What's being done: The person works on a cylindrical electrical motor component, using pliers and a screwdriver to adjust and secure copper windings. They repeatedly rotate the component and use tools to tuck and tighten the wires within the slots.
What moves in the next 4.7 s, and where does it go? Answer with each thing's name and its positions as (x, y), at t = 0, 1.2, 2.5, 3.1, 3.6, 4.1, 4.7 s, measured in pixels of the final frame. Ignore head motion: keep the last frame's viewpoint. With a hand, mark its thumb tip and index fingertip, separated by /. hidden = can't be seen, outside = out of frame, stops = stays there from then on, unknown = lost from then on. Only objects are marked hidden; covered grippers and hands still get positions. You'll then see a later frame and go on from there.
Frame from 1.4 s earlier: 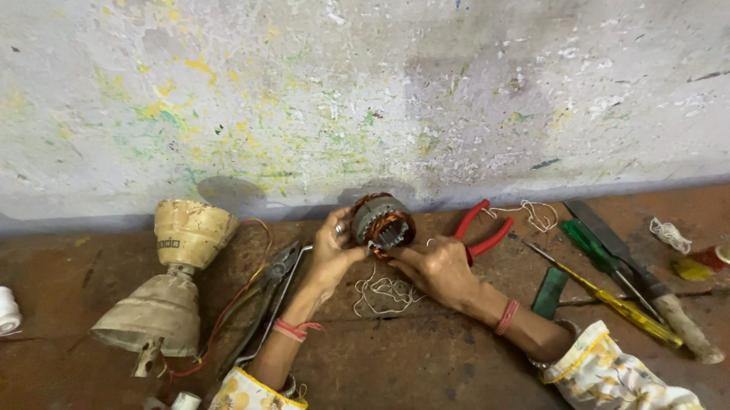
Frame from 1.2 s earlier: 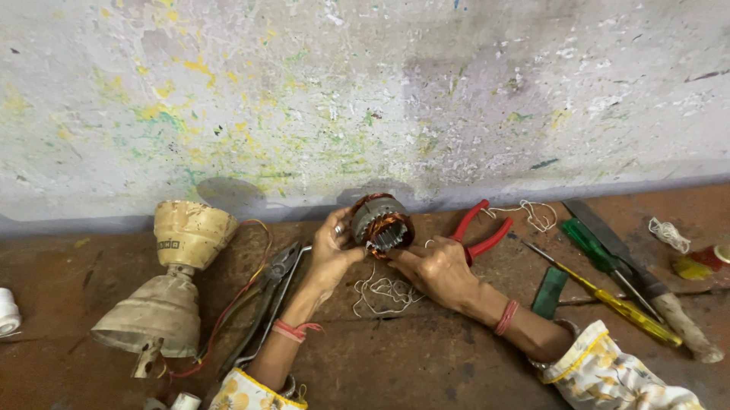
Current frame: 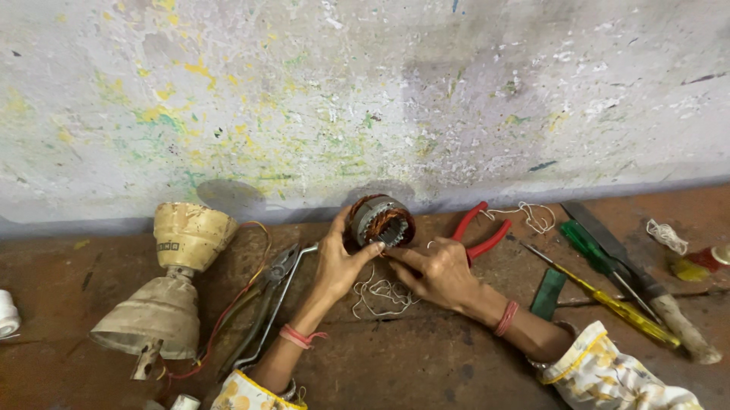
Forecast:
left hand: (381, 248)/(350, 206) (389, 241)/(364, 202) (389, 239)/(366, 202) (393, 260)/(368, 200) (374, 258)/(354, 204) (374, 259)/(358, 203) (375, 268)/(364, 209)
right hand: (395, 268)/(390, 250) (408, 231)/(414, 200) (406, 235)/(406, 204) (410, 244)/(403, 201) (411, 242)/(410, 202) (401, 267)/(395, 255) (399, 274)/(388, 264)

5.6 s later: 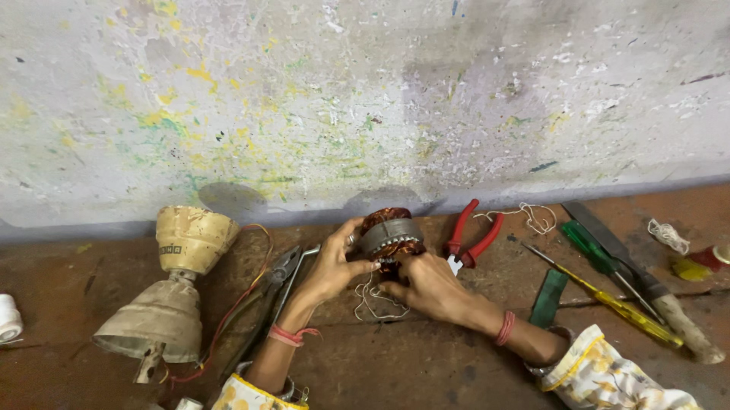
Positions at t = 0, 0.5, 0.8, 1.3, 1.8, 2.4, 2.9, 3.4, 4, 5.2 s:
motor stator with copper windings: (390, 237) (391, 235) (391, 233) (383, 223) (378, 225) stops
yellow-handled screwdriver: (617, 305) (617, 305) (617, 305) (617, 305) (617, 305) (617, 305) (616, 305) (539, 298) (434, 288) (447, 321)
left hand: (375, 268)/(367, 220) (378, 263)/(370, 223) (378, 263)/(370, 225) (380, 253)/(364, 223) (379, 250)/(354, 205) (376, 254)/(354, 204) (377, 258)/(356, 206) (380, 265)/(361, 207) (378, 263)/(359, 213) (374, 263)/(352, 215)
right hand: (390, 285)/(401, 277) (389, 279)/(394, 266) (393, 273)/(408, 264) (405, 258)/(403, 247) (403, 255)/(411, 255) (454, 241)/(459, 233) (547, 240)/(557, 245) (466, 248)/(433, 248) (423, 289)/(413, 266) (416, 289)/(411, 277)

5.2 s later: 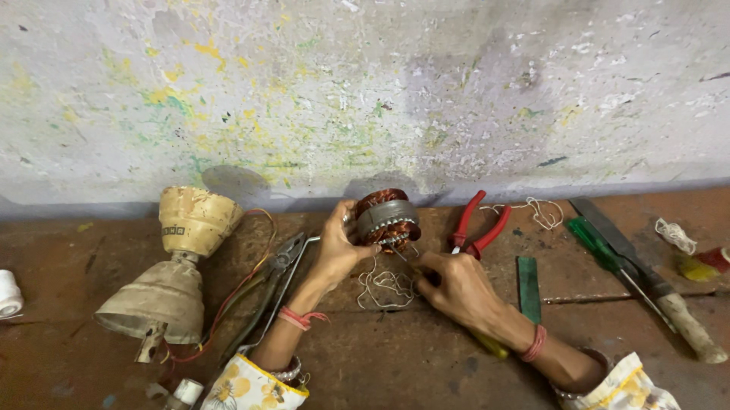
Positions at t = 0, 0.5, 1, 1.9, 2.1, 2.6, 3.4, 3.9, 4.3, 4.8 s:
yellow-handled screwdriver: (455, 311) (455, 310) (454, 311) (455, 313) (455, 313) (452, 317) (451, 317) (454, 323) stops
right hand: (423, 279)/(418, 266) (422, 279)/(414, 264) (425, 277)/(410, 257) (425, 280)/(414, 259) (422, 279)/(413, 262) (418, 282)/(414, 267) (420, 276)/(415, 255) (411, 269)/(402, 249) (418, 273)/(411, 258) (418, 272)/(409, 254)

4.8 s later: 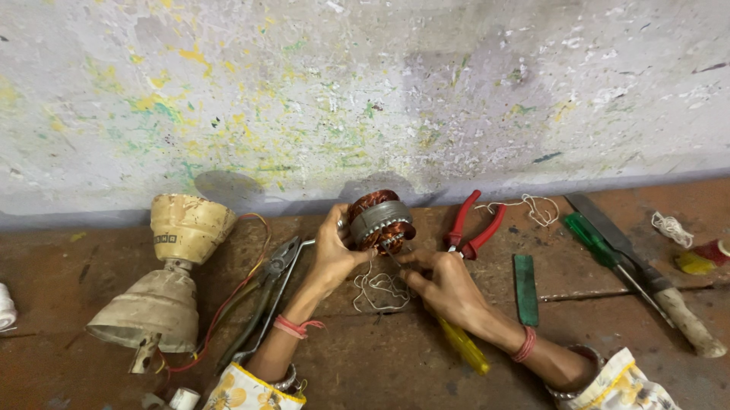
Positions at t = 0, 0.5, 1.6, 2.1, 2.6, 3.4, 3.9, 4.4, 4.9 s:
left hand: (377, 255)/(357, 208) (379, 255)/(358, 209) (374, 252)/(354, 205) (375, 243)/(361, 201) (377, 247)/(359, 201) (323, 206)/(322, 192) (375, 236)/(340, 185) (365, 246)/(337, 188) (366, 248)/(337, 197)
right hand: (413, 274)/(405, 256) (409, 274)/(399, 256) (417, 249)/(425, 199) (391, 247)/(397, 182) (394, 246)/(395, 183) (388, 256)/(389, 190) (420, 227)/(416, 224) (402, 259)/(391, 243) (398, 268)/(380, 249)

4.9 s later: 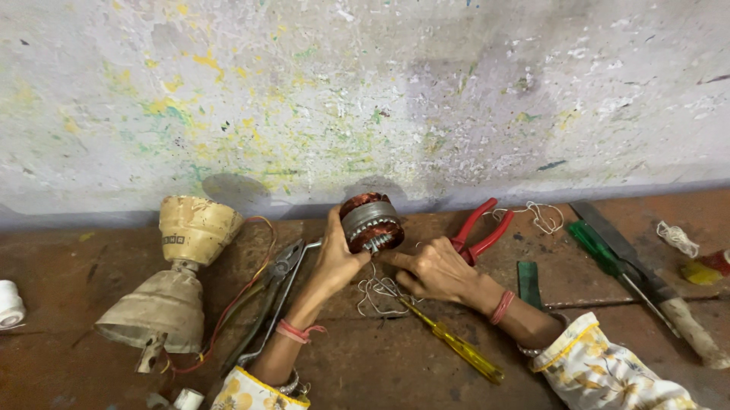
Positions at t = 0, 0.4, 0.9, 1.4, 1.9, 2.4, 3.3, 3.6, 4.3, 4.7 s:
left hand: (369, 252)/(342, 201) (368, 252)/(342, 203) (367, 253)/(346, 209) (373, 250)/(339, 209) (374, 257)/(356, 218) (376, 255)/(357, 218) (374, 257)/(364, 223) (375, 257)/(365, 222) (378, 256)/(367, 221) (384, 259)/(367, 218)
right hand: (401, 272)/(384, 253) (403, 274)/(384, 251) (401, 275)/(384, 252) (403, 274)/(388, 257) (400, 254)/(393, 241) (400, 254)/(390, 236) (400, 253)/(396, 241) (394, 255)/(398, 245) (395, 250)/(400, 236) (398, 244)/(397, 236)

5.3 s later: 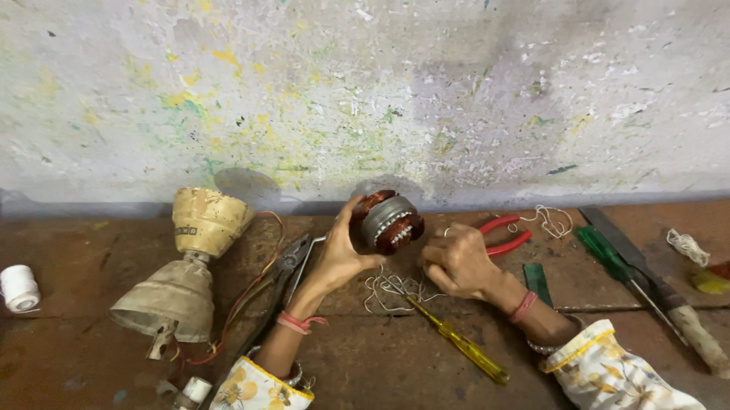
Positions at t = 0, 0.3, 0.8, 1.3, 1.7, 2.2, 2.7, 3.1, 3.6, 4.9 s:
small white insulation strip: hidden hidden (408, 258) (405, 261) (423, 254) (483, 287) (483, 287) hidden hidden hidden
left hand: (383, 263)/(358, 195) (371, 255)/(358, 200) (388, 255)/(354, 201) (389, 258)/(358, 199) (389, 254)/(358, 200) (374, 261)/(366, 200) (381, 259)/(370, 202) (377, 253)/(368, 201) (378, 259)/(368, 209) (375, 248)/(353, 187)
right hand: (431, 266)/(433, 263) (433, 255)/(437, 256) (436, 247)/(426, 243) (415, 264)/(415, 254) (433, 257)/(426, 250) (498, 275)/(476, 271) (444, 241)/(451, 233) (414, 253)/(420, 202) (419, 250)/(422, 207) (430, 249)/(421, 213)

